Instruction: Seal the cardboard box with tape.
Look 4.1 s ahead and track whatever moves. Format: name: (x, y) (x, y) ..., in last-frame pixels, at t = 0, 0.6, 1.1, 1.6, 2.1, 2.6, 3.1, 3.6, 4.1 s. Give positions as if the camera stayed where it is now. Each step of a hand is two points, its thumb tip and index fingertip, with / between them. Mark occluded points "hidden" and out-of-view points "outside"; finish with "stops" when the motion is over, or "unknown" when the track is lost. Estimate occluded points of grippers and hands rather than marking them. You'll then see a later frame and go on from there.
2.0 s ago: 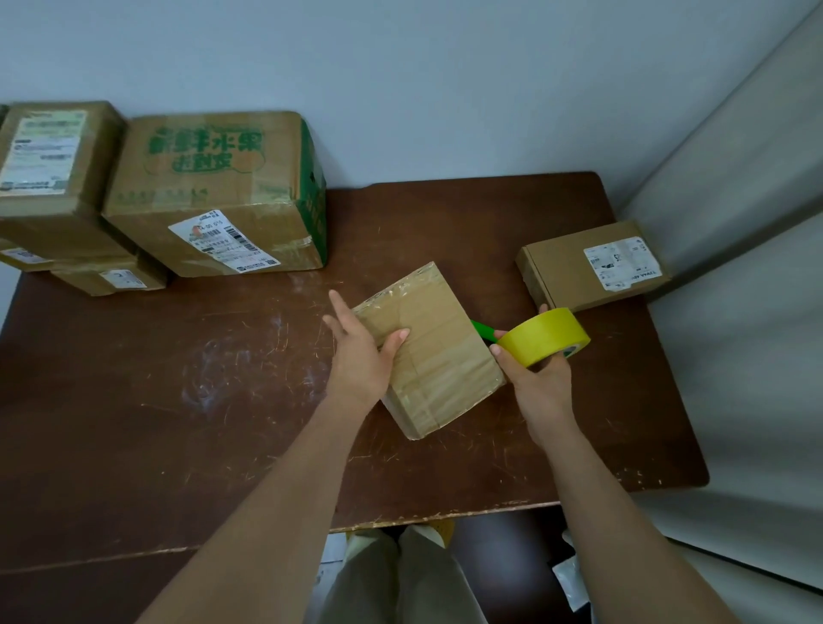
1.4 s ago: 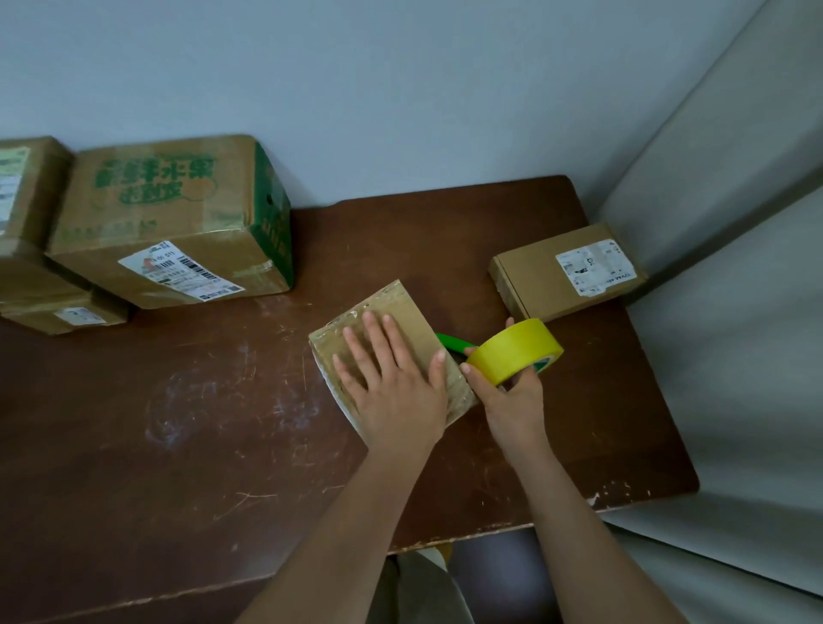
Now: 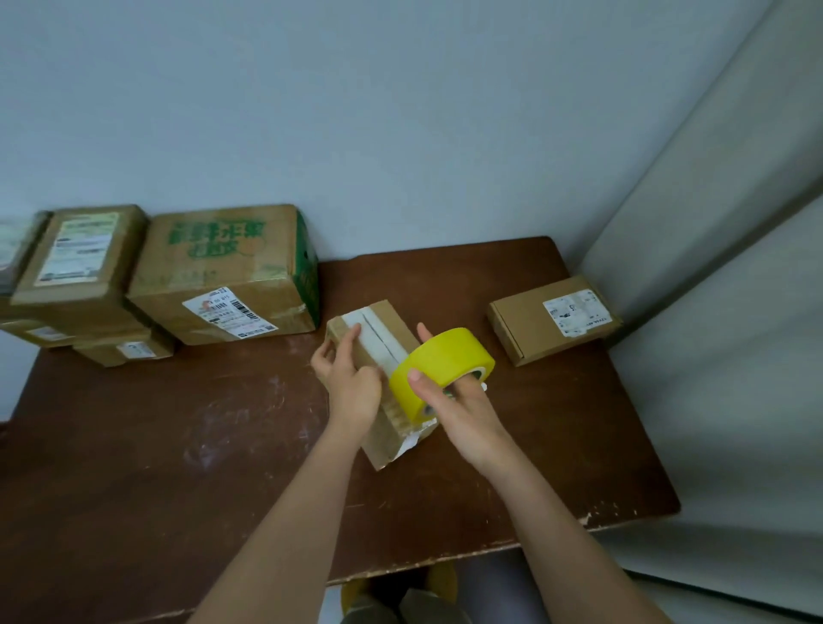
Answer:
small cardboard box with white tape strip: (382, 382) (381, 390) (384, 389) (383, 389) (382, 389) (381, 390) (379, 384) (365, 399) (365, 437)
yellow tape roll: (442, 372) (456, 363) (472, 357) (463, 343) (469, 357) (465, 363) (474, 366) (469, 359) (424, 338)
left hand: (369, 366)/(360, 326) (368, 366)/(326, 335) (367, 366)/(325, 337) (365, 365)/(324, 337) (366, 365)/(325, 336) (362, 361)/(326, 338) (413, 365)/(388, 338) (410, 363)/(406, 381) (420, 387)/(401, 390)
right hand: (403, 372)/(418, 323) (411, 378)/(442, 316) (427, 363)/(474, 313) (415, 353)/(460, 299) (426, 361)/(460, 318) (424, 371)/(459, 326) (431, 374)/(466, 331) (443, 350)/(446, 342) (413, 372)/(414, 346)

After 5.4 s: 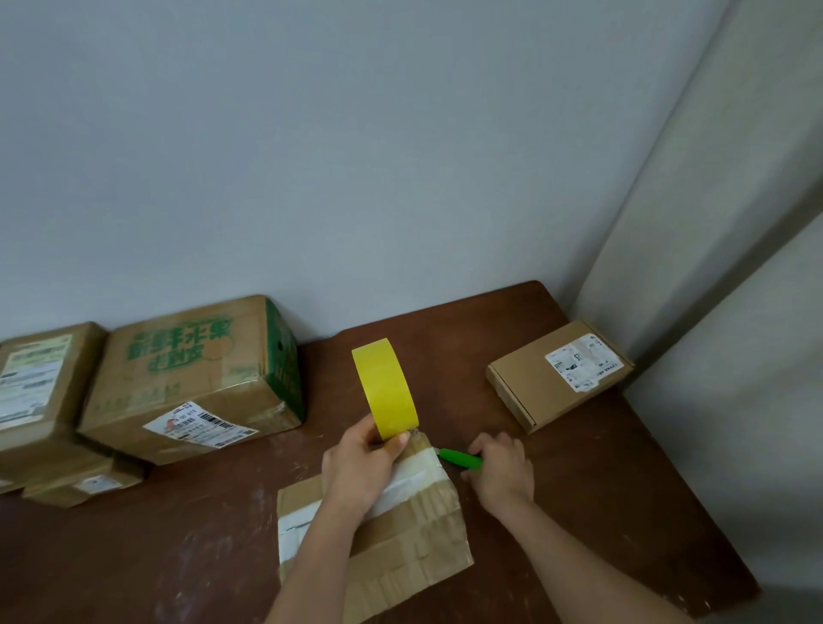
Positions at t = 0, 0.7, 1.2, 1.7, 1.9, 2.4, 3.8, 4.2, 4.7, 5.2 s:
yellow tape roll: (385, 389) (393, 402) (396, 411) (403, 411) (403, 413) (403, 414) (374, 408) (372, 404) (414, 397) (457, 382)
green utility knife: (460, 458) (473, 458) (476, 478) (459, 495) (453, 492) (470, 494) (467, 482) (524, 466) (484, 486) (502, 476)
left hand: (402, 423)/(405, 419) (415, 444)/(417, 433) (421, 454)/(423, 448) (416, 468)/(421, 452) (417, 467)/(421, 451) (419, 464)/(422, 450) (386, 435)/(389, 426) (383, 417)/(375, 420) (421, 409)/(422, 405) (456, 447)/(469, 400)
right hand: (462, 470)/(467, 448) (446, 456)/(461, 434) (475, 459)/(472, 477) (457, 479)/(464, 505) (452, 474)/(458, 499) (475, 474)/(475, 500) (466, 469)/(468, 474) (521, 455)/(517, 450) (491, 487)/(490, 498) (472, 435)/(462, 388)

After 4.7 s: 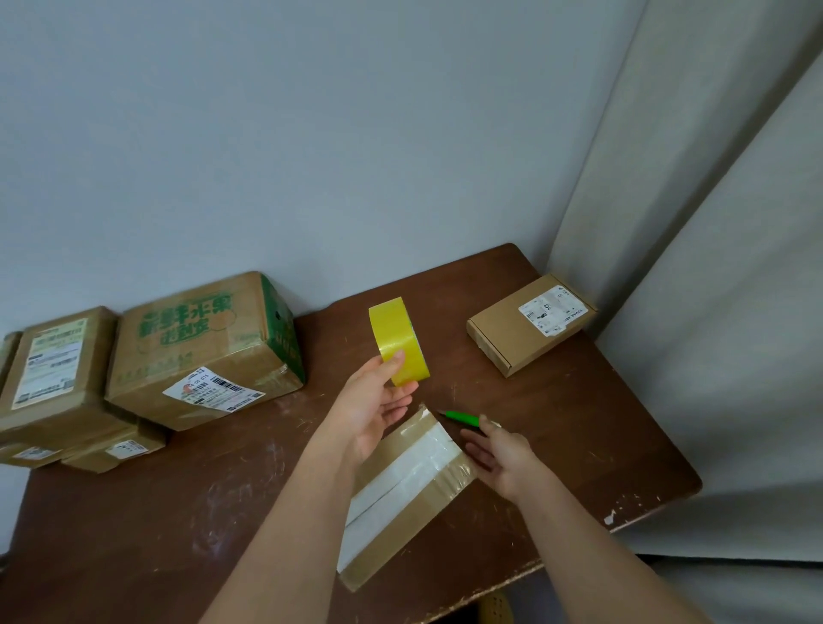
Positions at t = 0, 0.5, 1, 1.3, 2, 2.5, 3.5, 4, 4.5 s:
yellow tape roll: (399, 342) (435, 326) (446, 326) (450, 341) (478, 363) (491, 375) (591, 387) (600, 361) (577, 396)
green utility knife: (468, 421) (482, 410) stops
left hand: (404, 350)/(406, 349) (435, 378)/(445, 340) (429, 346)/(443, 328) (436, 340)/(450, 343) (454, 350)/(463, 353) (437, 329)/(446, 335) (527, 368)/(537, 370) (553, 392)/(553, 393) (545, 439)/(536, 432)
right hand: (474, 420)/(473, 429) (450, 369)/(440, 331) (454, 336)/(444, 311) (459, 338)/(446, 339) (472, 342)/(468, 351) (487, 359)/(478, 355) (585, 402)/(607, 373) (603, 361)/(609, 327) (597, 399)/(582, 358)

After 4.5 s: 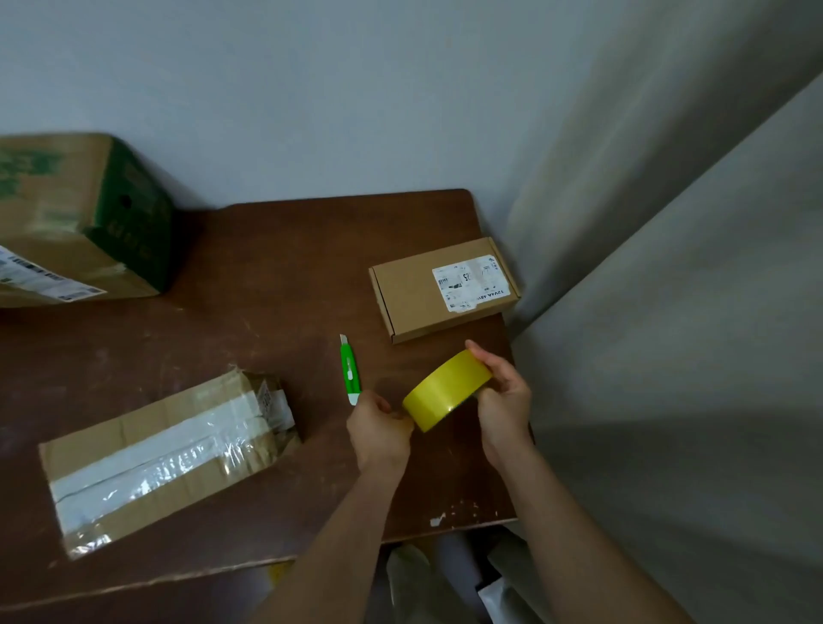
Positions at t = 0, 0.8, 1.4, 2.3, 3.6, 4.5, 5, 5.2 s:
small cardboard box with white tape strip: (167, 463) (167, 463) (137, 462) (181, 444) (183, 408) (124, 384) (142, 393) (151, 392)
yellow tape roll: (447, 390) (417, 407) stops
left hand: (402, 424)/(390, 416) (328, 332)/(310, 367) (113, 385)/(138, 415) (134, 378)/(109, 439) (146, 360)/(138, 353) (15, 359)/(40, 382) (74, 352)/(104, 358) (96, 354)/(100, 358)
right hand: (472, 397)/(467, 349) (445, 371)/(424, 345) (197, 369)/(227, 334) (227, 359)/(254, 365) (213, 348)/(246, 348) (219, 278)/(232, 283) (195, 332)/(229, 329) (216, 312)/(240, 325)

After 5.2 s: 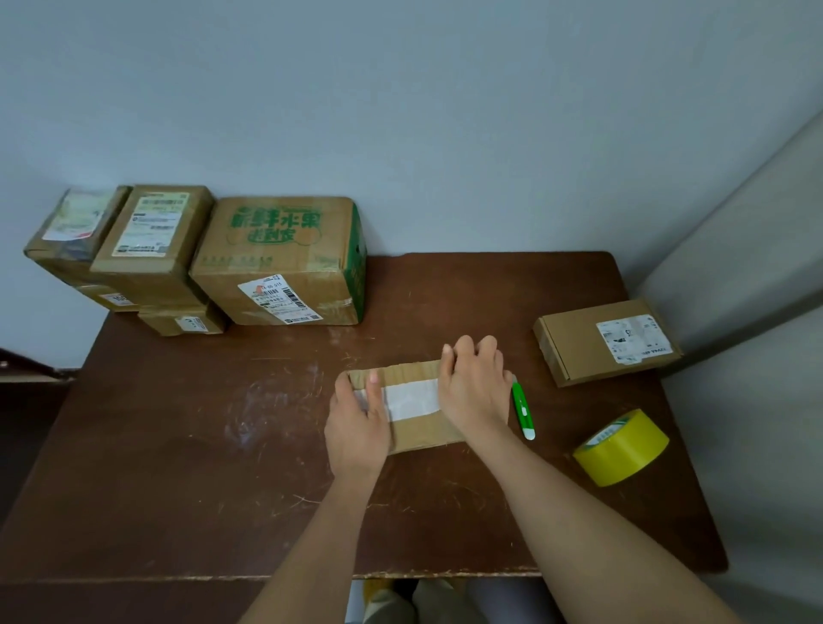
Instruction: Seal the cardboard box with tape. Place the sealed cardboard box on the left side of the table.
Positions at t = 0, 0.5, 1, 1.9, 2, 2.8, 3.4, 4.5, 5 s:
small cardboard box with white tape strip: (411, 407) (411, 401) (416, 407) (413, 390) (413, 395) (390, 285) (378, 251) (173, 208) (130, 201)
left hand: (372, 371)/(350, 373) (335, 380)/(342, 392) (367, 373)/(348, 375) (357, 340)/(337, 349) (370, 355)/(330, 346) (307, 317)/(305, 295) (257, 226)/(258, 196) outside/(58, 199) (164, 172)/(158, 142)
right hand: (450, 346)/(457, 358) (475, 362)/(470, 385) (451, 336)/(466, 355) (459, 327)/(471, 340) (455, 337)/(467, 349) (451, 303)/(461, 267) (407, 261)/(439, 206) (140, 222)/(162, 234) (267, 242)/(257, 234)

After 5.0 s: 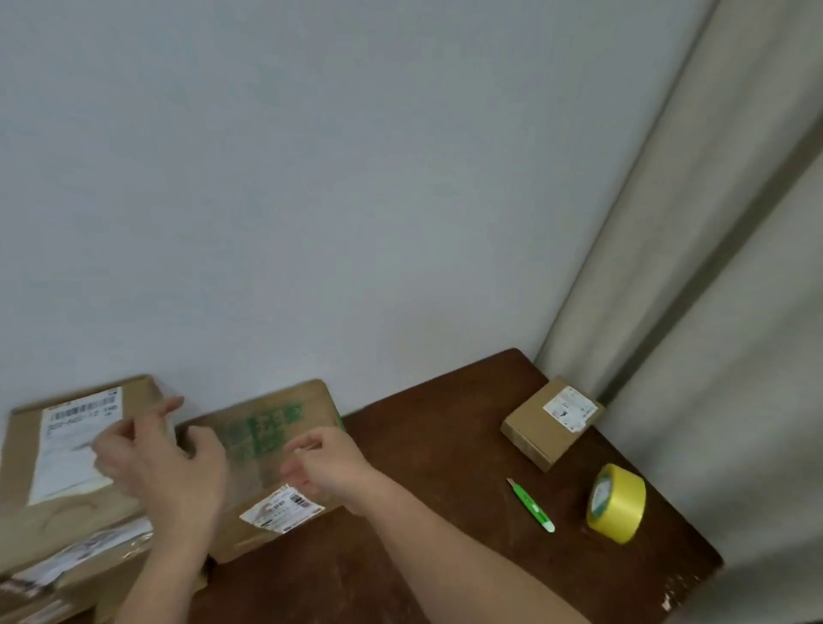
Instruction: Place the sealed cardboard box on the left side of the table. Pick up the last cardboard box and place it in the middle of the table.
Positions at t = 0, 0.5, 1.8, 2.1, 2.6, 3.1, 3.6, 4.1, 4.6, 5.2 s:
flat cardboard mailer box with white labels: (552, 423) (552, 423) (536, 380) (545, 385) (513, 406) (460, 476) (459, 496) (436, 505) (453, 520) (445, 535)
left hand: (195, 431)/(182, 404) (471, 394)/(470, 379) (532, 382)/(544, 385) (558, 372)/(531, 380) (510, 432)/(510, 449) (409, 532)/(409, 508) (419, 559)/(431, 599) (419, 623)/(424, 620) (437, 575)/(409, 563) (493, 602)/(500, 618)
right hand: (301, 456)/(285, 452) (541, 389)/(524, 384) (586, 348)/(574, 335) (590, 326)/(586, 331) (574, 364)/(579, 360) (530, 435)/(519, 426) (541, 438)/(529, 462) (538, 509)/(531, 477) (532, 505)/(515, 486) (489, 583)/(491, 557)

